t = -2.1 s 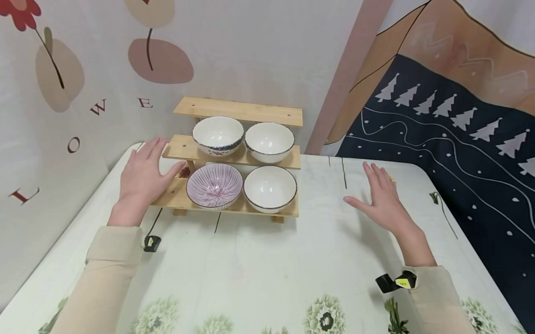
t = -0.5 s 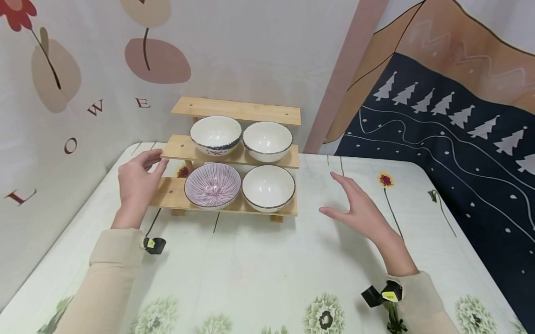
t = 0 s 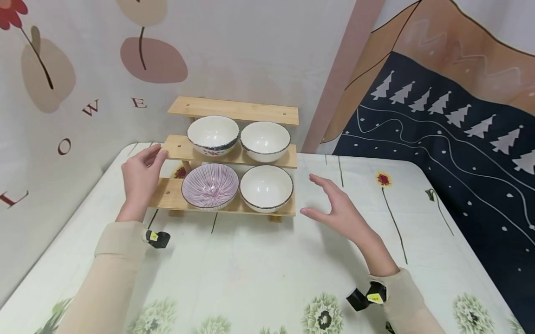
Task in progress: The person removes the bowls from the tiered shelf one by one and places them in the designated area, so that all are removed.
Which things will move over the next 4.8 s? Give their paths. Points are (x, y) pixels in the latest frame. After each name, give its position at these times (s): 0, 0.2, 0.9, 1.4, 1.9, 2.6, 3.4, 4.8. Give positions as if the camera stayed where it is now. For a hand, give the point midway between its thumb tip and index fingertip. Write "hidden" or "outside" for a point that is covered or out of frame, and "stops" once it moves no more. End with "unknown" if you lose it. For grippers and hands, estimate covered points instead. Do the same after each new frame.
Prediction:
white bowl with thin dark rim: (267, 189) (267, 189) (267, 189) (267, 189) (267, 189) (280, 192) (305, 188) (328, 168)
right hand: (298, 192) (290, 193) (272, 191) (268, 187) (267, 187) (279, 190) (306, 187) (328, 168)

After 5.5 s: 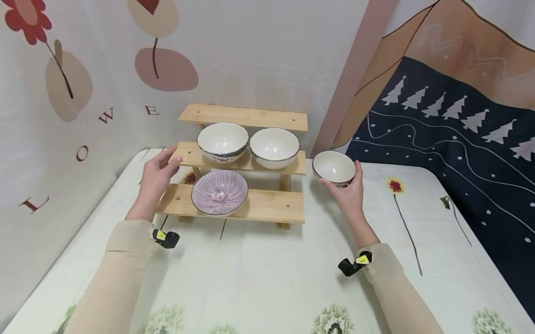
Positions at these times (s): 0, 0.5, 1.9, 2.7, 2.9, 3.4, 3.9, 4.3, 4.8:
right hand: (333, 170) (330, 171) (331, 179) (340, 189) (338, 190) (327, 193) (313, 195) (302, 197) (289, 197)

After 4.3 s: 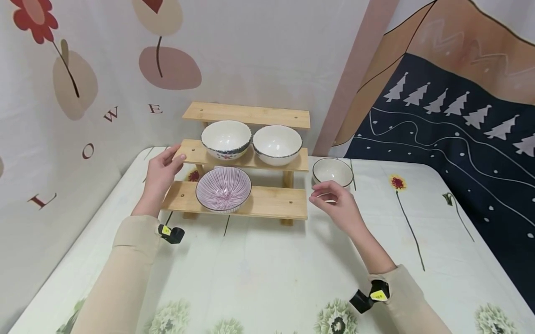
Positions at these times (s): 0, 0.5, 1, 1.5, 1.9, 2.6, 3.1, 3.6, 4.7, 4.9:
purple striped bowl: (223, 189) (223, 189) (223, 189) (223, 189) (223, 189) (223, 189) (224, 189) (223, 189) (232, 188) (236, 189)
right hand: (305, 194) (292, 194) (278, 194) (264, 195) (253, 192) (233, 189) (227, 187) (224, 188) (232, 188) (236, 189)

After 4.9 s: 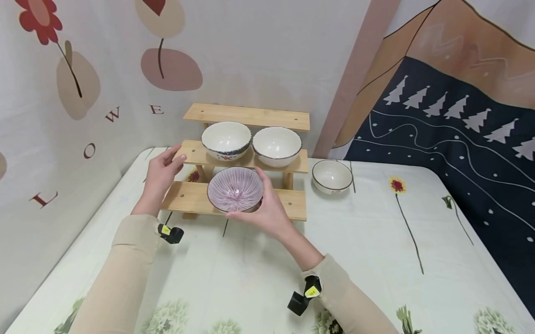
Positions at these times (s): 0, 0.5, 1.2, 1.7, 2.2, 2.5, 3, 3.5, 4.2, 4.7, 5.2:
purple striped bowl: (236, 190) (246, 192) (264, 192) (280, 191) (296, 190) (305, 188) (321, 185) (339, 181) (365, 181) (375, 179) (377, 179)
right hand: (235, 190) (245, 190) (263, 191) (279, 190) (296, 189) (306, 188) (321, 185) (340, 183) (365, 182) (376, 180) (377, 180)

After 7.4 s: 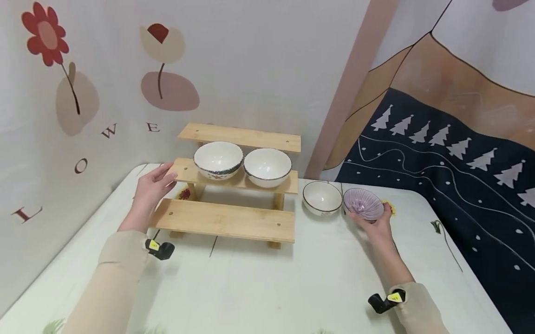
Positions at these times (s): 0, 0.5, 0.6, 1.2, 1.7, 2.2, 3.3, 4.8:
white bowl with dark patterned edge: (267, 167) (267, 167) (267, 167) (267, 167) (267, 167) (268, 165) (292, 172) (328, 210)
right hand: (365, 208) (367, 193) (360, 189) (308, 174) (278, 164) (268, 162) (292, 170) (330, 210)

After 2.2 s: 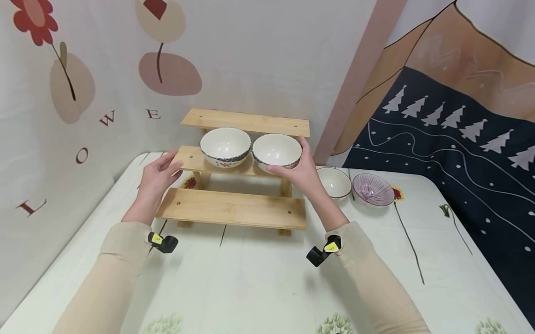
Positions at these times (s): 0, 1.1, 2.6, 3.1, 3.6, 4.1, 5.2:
white bowl with dark patterned edge: (278, 153) (303, 159) (339, 197) (338, 206) (335, 213) (335, 221) (335, 219)
right hand: (277, 150) (303, 158) (341, 198) (339, 205) (336, 212) (336, 219) (338, 219)

